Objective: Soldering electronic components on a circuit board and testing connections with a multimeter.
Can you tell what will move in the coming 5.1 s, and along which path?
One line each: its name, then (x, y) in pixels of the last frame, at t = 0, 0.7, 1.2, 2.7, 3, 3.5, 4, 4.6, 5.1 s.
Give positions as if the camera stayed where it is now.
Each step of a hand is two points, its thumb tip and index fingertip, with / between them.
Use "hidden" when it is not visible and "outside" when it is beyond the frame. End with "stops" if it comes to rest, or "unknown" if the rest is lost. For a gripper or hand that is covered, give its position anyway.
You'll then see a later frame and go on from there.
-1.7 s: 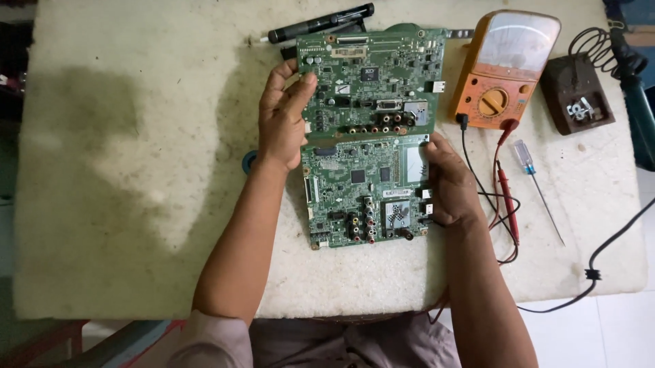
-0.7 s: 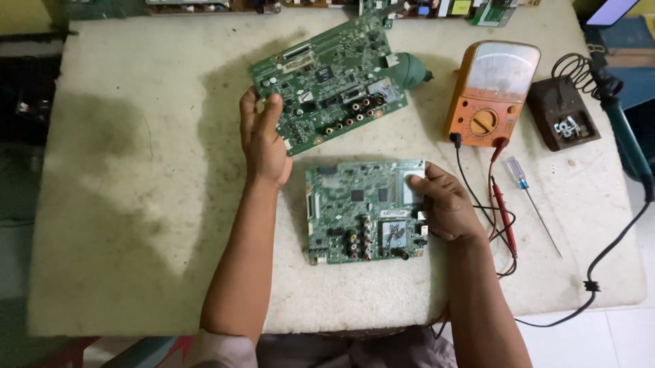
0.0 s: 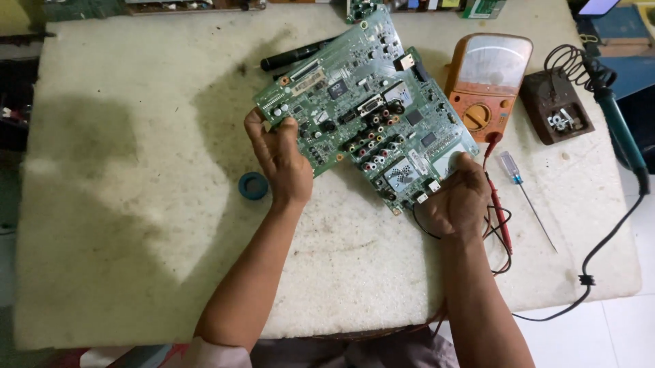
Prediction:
green circuit board with gray edge strip: (336, 94) (333, 98) (325, 94) (308, 85) (276, 77) (280, 79) stops
green circuit board with white label: (411, 135) (412, 134) (414, 132) (421, 123) (406, 134) (395, 143) stops
left hand: (289, 118)/(279, 109) (287, 116)/(280, 112) (277, 113)/(269, 110) (261, 107)/(251, 106) (228, 108)/(217, 107) (228, 109)/(218, 111) (234, 108)/(224, 108) stops
right hand: (466, 149)/(461, 156) (462, 146)/(453, 152) (468, 151)/(454, 147) (471, 147)/(463, 161) (470, 155)/(464, 166) (466, 158)/(456, 163) stops

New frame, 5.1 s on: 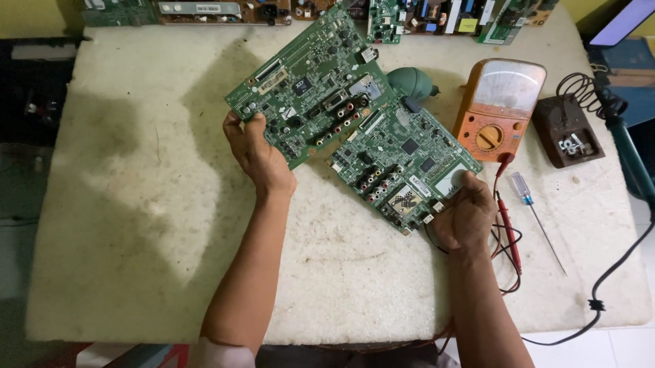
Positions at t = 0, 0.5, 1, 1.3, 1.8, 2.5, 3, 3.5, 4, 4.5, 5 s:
green circuit board with gray edge strip: (307, 92) (303, 89) (301, 89) (302, 89) (308, 93) (310, 93) (323, 98) (329, 105) (342, 104) (226, 139) (287, 155)
green circuit board with white label: (406, 160) (405, 162) (403, 163) (402, 163) (401, 164) (401, 163) (525, 241) (524, 241) (534, 246) (511, 238) (505, 233)
left hand: (257, 118)/(245, 116) (254, 118)/(241, 118) (254, 122)/(232, 111) (254, 123)/(228, 111) (259, 120)/(245, 115) (260, 118)/(247, 118) (271, 124)/(263, 112) (280, 127)/(277, 109) (286, 116)/(264, 100) (278, 131)/(303, 84) (342, 146)/(377, 117)
right hand: (480, 178)/(467, 174) (479, 181)/(469, 181) (474, 180)/(466, 183) (476, 179)/(467, 182) (472, 177)/(466, 180) (474, 178)/(468, 183) (486, 182)/(484, 179) (479, 184)/(483, 184) (479, 178)/(482, 176) (486, 181)/(488, 185) (477, 177)/(480, 185)

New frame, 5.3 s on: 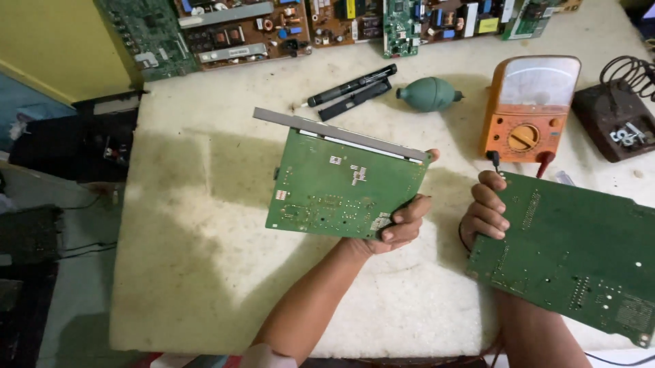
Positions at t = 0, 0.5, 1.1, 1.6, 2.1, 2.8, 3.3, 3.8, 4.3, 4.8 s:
green circuit board with gray edge strip: (346, 186) (329, 186) (322, 186) (345, 118) (365, 140) (362, 153) (368, 150) stops
green circuit board with white label: (568, 254) (562, 245) (561, 244) (435, 214) (398, 235) (388, 242) (383, 243) (382, 241) (379, 241) (387, 242)
green rubber air blower: (429, 95) (429, 95) (429, 95) (429, 95) (429, 95) (430, 98) (445, 75) (465, 64) stops
left hand: (408, 186)/(434, 158) (427, 209)/(471, 186) (368, 184)/(411, 175) (285, 137)/(282, 123) (313, 133)/(304, 120) (315, 141)/(308, 123) (337, 147)/(325, 128) (344, 159)/(337, 147) (339, 157)/(336, 145) (342, 226)/(335, 207)
right hand: (501, 185)/(503, 189) (494, 184)/(490, 179) (490, 184)/(488, 178) (500, 183)/(479, 175) (448, 186)/(444, 192) (422, 204)/(430, 182) (441, 197)/(442, 182) (443, 251)/(441, 221) (431, 238)/(434, 226) (437, 235)/(440, 228)

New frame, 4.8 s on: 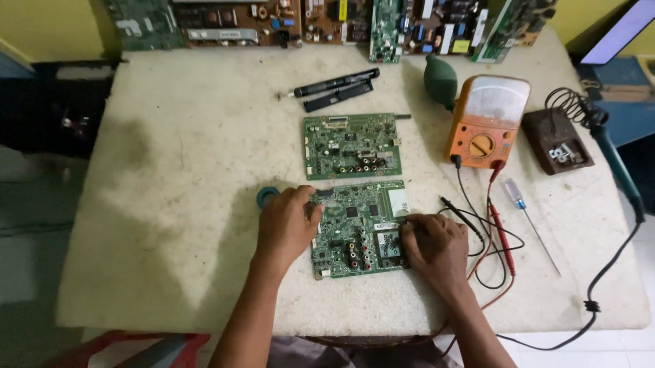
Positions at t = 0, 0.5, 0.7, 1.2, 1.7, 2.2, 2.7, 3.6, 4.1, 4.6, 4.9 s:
left hand: (319, 213)/(314, 195) (315, 210)/(307, 199) (311, 212)/(308, 202) (307, 208)/(303, 197) (309, 202)/(305, 197) (307, 185)/(306, 181) (314, 152)/(307, 135) (392, 275)/(400, 247) outside/(502, 358) (531, 323)/(503, 273) (434, 218)/(411, 171)
right hand: (405, 227)/(408, 221) (405, 220)/(408, 214) (401, 224)/(406, 217) (400, 224)/(408, 218) (400, 220)/(409, 214) (410, 210)/(414, 202) (402, 162)/(405, 146) outside/(555, 351) unknown

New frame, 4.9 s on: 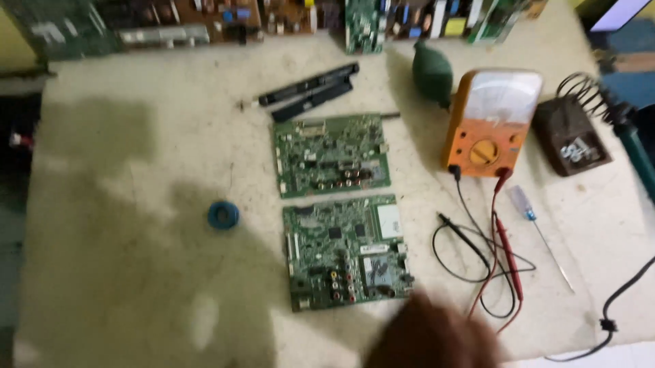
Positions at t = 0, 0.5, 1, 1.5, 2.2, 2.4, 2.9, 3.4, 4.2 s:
black multimeter probe: (461, 234) (461, 234) (457, 233) (478, 228) (278, 179) (272, 171) (285, 249) (274, 227) (267, 186)
red multimeter probe: (509, 258) (509, 258) (509, 258) (509, 258) (496, 250) (500, 257) (511, 289) (432, 285) (444, 219)
left hand: (425, 297)/(396, 221) (350, 192)/(353, 174) (349, 197)/(349, 181) (384, 228)/(386, 210) (292, 178)/(293, 155) (279, 172)/(288, 156) (302, 255)/(336, 244) (291, 233)/(314, 209) (300, 193)/(303, 184)
right hand: (420, 242)/(407, 264) (533, 253)/(540, 238) (454, 257)/(464, 251) (489, 259)/(491, 242) (490, 274)/(501, 248) (504, 280)/(505, 258) (479, 297)/(501, 278) (411, 298)/(405, 283) (427, 205)/(424, 190)

